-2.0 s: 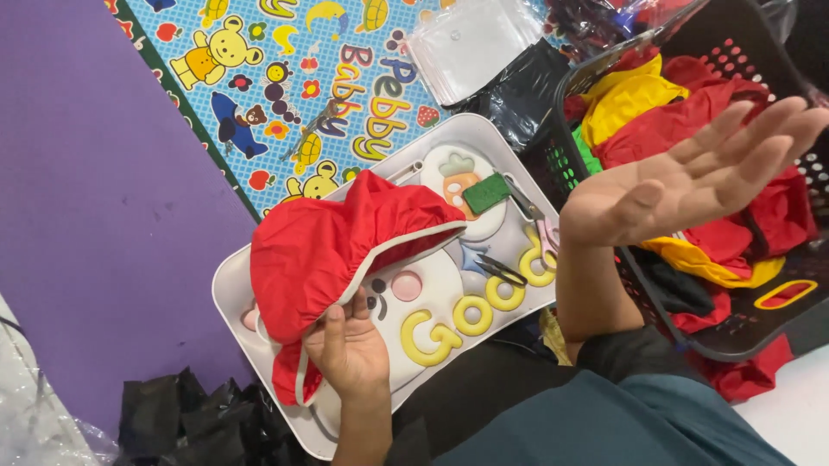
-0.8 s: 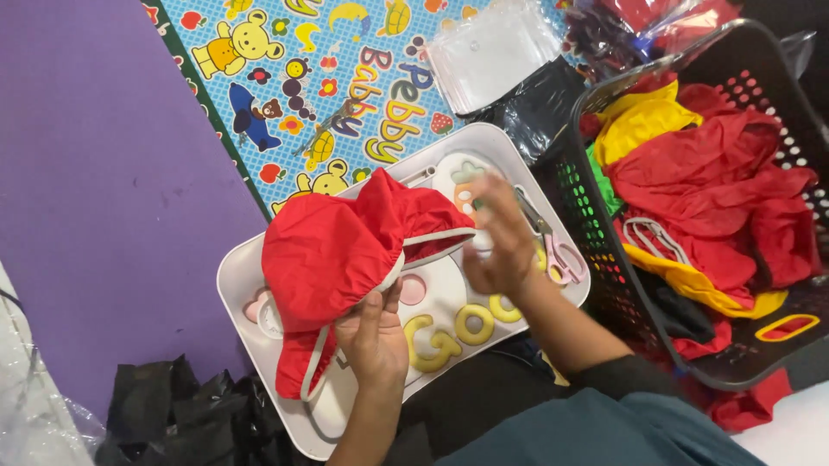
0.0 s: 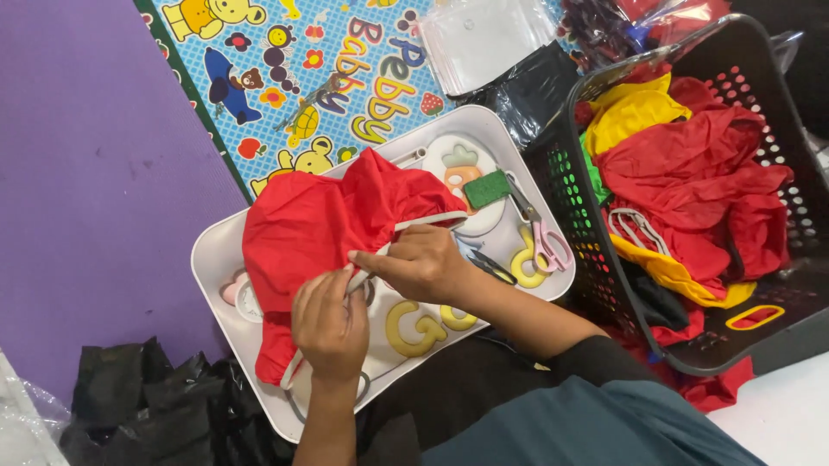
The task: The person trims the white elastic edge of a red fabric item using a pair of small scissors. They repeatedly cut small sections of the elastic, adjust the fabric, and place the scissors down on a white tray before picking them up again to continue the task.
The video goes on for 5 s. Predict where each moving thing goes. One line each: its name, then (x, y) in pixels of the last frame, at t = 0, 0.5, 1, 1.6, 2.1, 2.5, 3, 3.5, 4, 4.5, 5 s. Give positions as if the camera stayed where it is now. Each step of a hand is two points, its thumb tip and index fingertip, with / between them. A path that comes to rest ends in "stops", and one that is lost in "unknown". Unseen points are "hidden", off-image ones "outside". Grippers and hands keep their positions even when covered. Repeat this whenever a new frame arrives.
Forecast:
red fabric cover with white elastic edge: (330, 233) (321, 226) (316, 238) (304, 227) (309, 225) (353, 220) (355, 208) (359, 213) stops
small black thread snips: (491, 265) (491, 265) (491, 265) (491, 265) (491, 265) (491, 265) (498, 264) (426, 242) (410, 244) stops
left hand: (356, 286)/(349, 272) (324, 290)/(319, 279) (367, 261)/(371, 262) (356, 225)/(365, 223) (364, 222)/(365, 219) (335, 220)/(321, 228) (371, 232)/(360, 221) (386, 245)/(372, 235) (392, 251)/(381, 240) stops
right hand: (375, 258)/(357, 251) (339, 273)/(322, 268) (376, 240)/(373, 239) (375, 208)/(380, 209) (387, 199)/(392, 204) (473, 213)/(472, 205) (499, 275)/(497, 255) (420, 252)/(423, 226) (412, 249)/(415, 230) stops

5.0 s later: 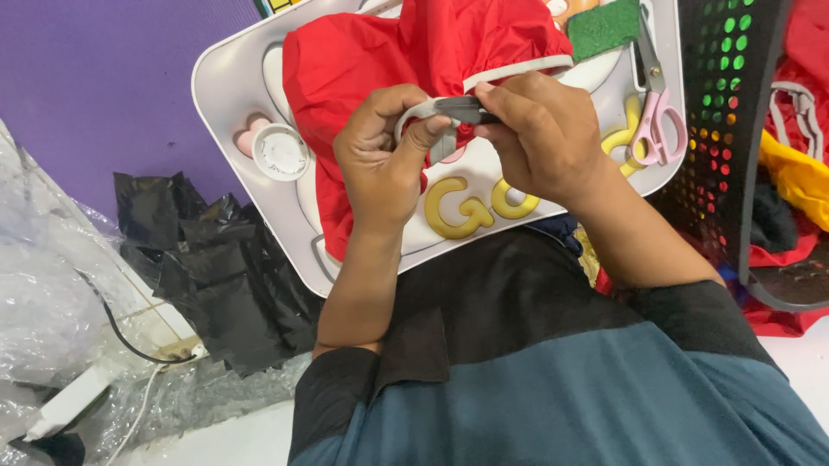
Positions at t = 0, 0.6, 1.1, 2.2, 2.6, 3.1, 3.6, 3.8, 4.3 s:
small black thread snips: (469, 110) (474, 112) (495, 104) (517, 101) (474, 117) (491, 117) (489, 112) (495, 119) (498, 121)
left hand: (445, 119)/(427, 101) (449, 125)/(439, 107) (451, 124)/(443, 111) (442, 121)/(424, 125) (454, 128)/(435, 127) (456, 131)/(438, 128) (460, 134)/(448, 128) (445, 132)/(434, 119) (440, 129)/(431, 117)
right hand: (474, 111)/(482, 91) (473, 118)/(485, 89) (489, 118)/(504, 86) (504, 116)/(507, 79) (478, 133)/(480, 102) (480, 134)/(484, 97) (486, 123)/(494, 95) (487, 134)/(491, 100) (499, 131)/(492, 98)

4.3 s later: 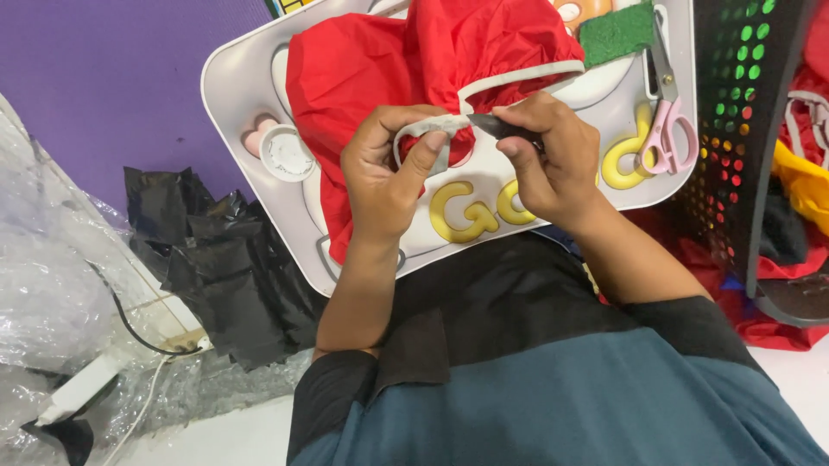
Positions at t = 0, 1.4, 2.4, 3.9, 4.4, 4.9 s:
red fabric cover with white elastic edge: (408, 65) (452, 65) (397, 79) (394, 79) (394, 81) (404, 79)
small black thread snips: (503, 128) (535, 172) stops
pink-handled scissors: (667, 104) (670, 107) (646, 125) (545, 146) (552, 142) (540, 148)
left hand: (443, 137)/(435, 124) (444, 118)/(422, 105) (462, 131)/(455, 119) (457, 142)/(446, 132) stops
right hand: (503, 139)/(496, 106) (658, 159)/(682, 138) (607, 200)/(613, 168) (565, 173)/(567, 162) (543, 188)/(564, 164) (569, 173)/(566, 168)

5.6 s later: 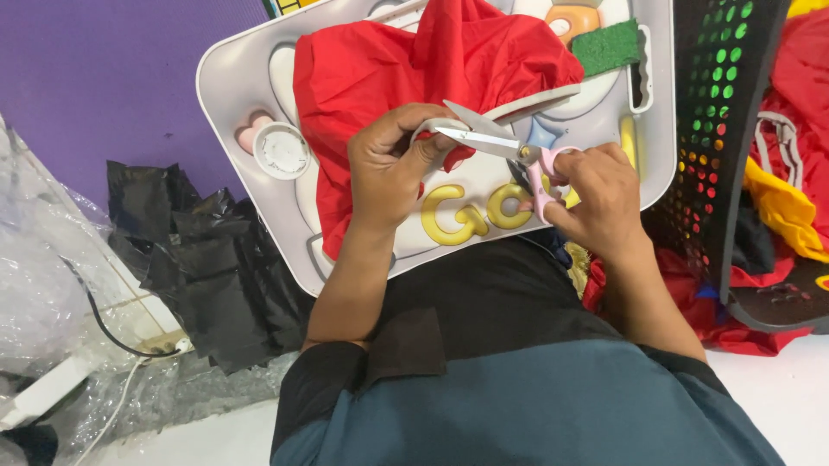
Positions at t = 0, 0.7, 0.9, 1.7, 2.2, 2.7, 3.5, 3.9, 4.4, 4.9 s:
red fabric cover with white elastic edge: (414, 75) (421, 78) (422, 79) (462, 68) (446, 69) (434, 70) (369, 82) (379, 80) (391, 71) (394, 74)
pink-handled scissors: (528, 153) (536, 153) (537, 153) (667, 129) (644, 155) (644, 82) (634, 151) stops
left hand: (455, 137)/(453, 125) (463, 148)/(453, 135) (462, 147)/(450, 137) (436, 138)/(424, 127) (365, 163)/(339, 149) (421, 163)/(402, 152) (413, 154)/(401, 168) (461, 156)/(443, 109) (464, 141)/(445, 131) (446, 139)/(416, 148)
right hand: (544, 187)/(550, 170) (565, 180)/(567, 169) (568, 178)/(567, 168) (645, 179)/(668, 159) (645, 195)/(660, 187) (619, 134)/(634, 102) (439, 130)/(442, 116) (455, 124)/(454, 126) (471, 140)/(462, 123) (505, 179)/(532, 153)

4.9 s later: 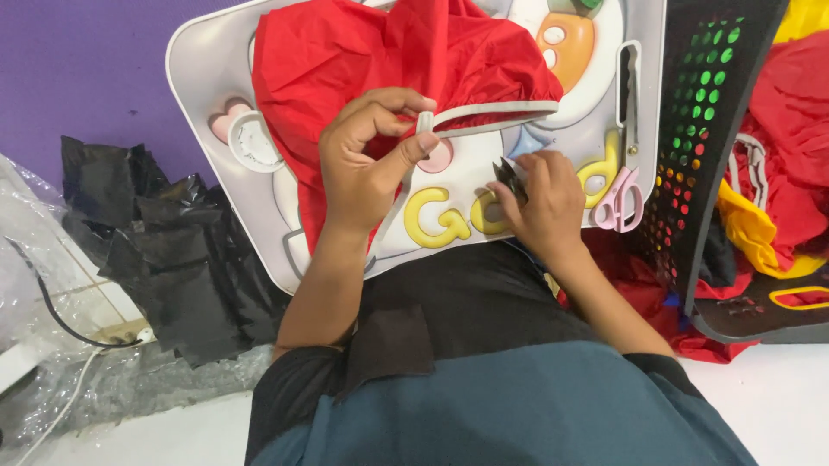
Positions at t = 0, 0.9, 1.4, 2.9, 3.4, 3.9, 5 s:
small black thread snips: (512, 180) (482, 156) (475, 158) (492, 163) (495, 158) (498, 151) (538, 161)
left hand: (434, 140)/(403, 148) (456, 154)/(435, 166) (456, 158)/(436, 168) (458, 167)/(442, 169) (455, 164)/(443, 169) (455, 164)/(444, 166) (442, 153)/(410, 152)
right hand: (491, 181)/(520, 157) (475, 171)/(483, 136) (470, 173)/(477, 141) (481, 174)/(485, 142) (484, 174)/(488, 142) (487, 168)/(489, 137) (534, 174)/(549, 147)

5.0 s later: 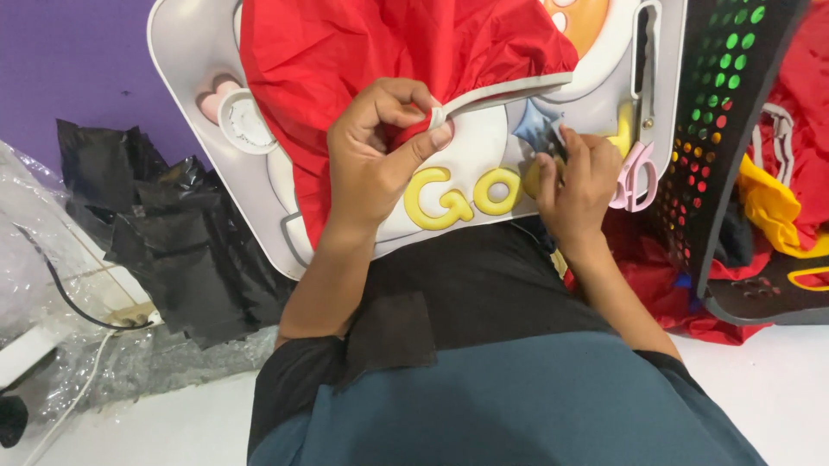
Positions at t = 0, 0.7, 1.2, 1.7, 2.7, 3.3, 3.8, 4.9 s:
red fabric cover with white elastic edge: (378, 54) (380, 55) (379, 63) (382, 67) (390, 64) (393, 64) (383, 67) (402, 65)
small black thread snips: (551, 146) (536, 159) stops
pink-handled scissors: (642, 142) (640, 142) (639, 147) (533, 167) (510, 159) (518, 163) (534, 146) (649, 108)
left hand: (445, 137)/(411, 137) (453, 133)/(433, 102) (452, 143)/(437, 116) (460, 138)/(447, 115) (444, 140)/(426, 126) (458, 146)/(448, 129) (456, 147)/(447, 128) (465, 136)/(453, 127)
right hand: (544, 156)/(561, 128) (625, 180)/(643, 172) (622, 203)/(631, 187) (515, 236)/(540, 180) (528, 204)/(537, 177) (518, 210)/(539, 176) (532, 194)/(549, 175) (551, 155)/(570, 127)

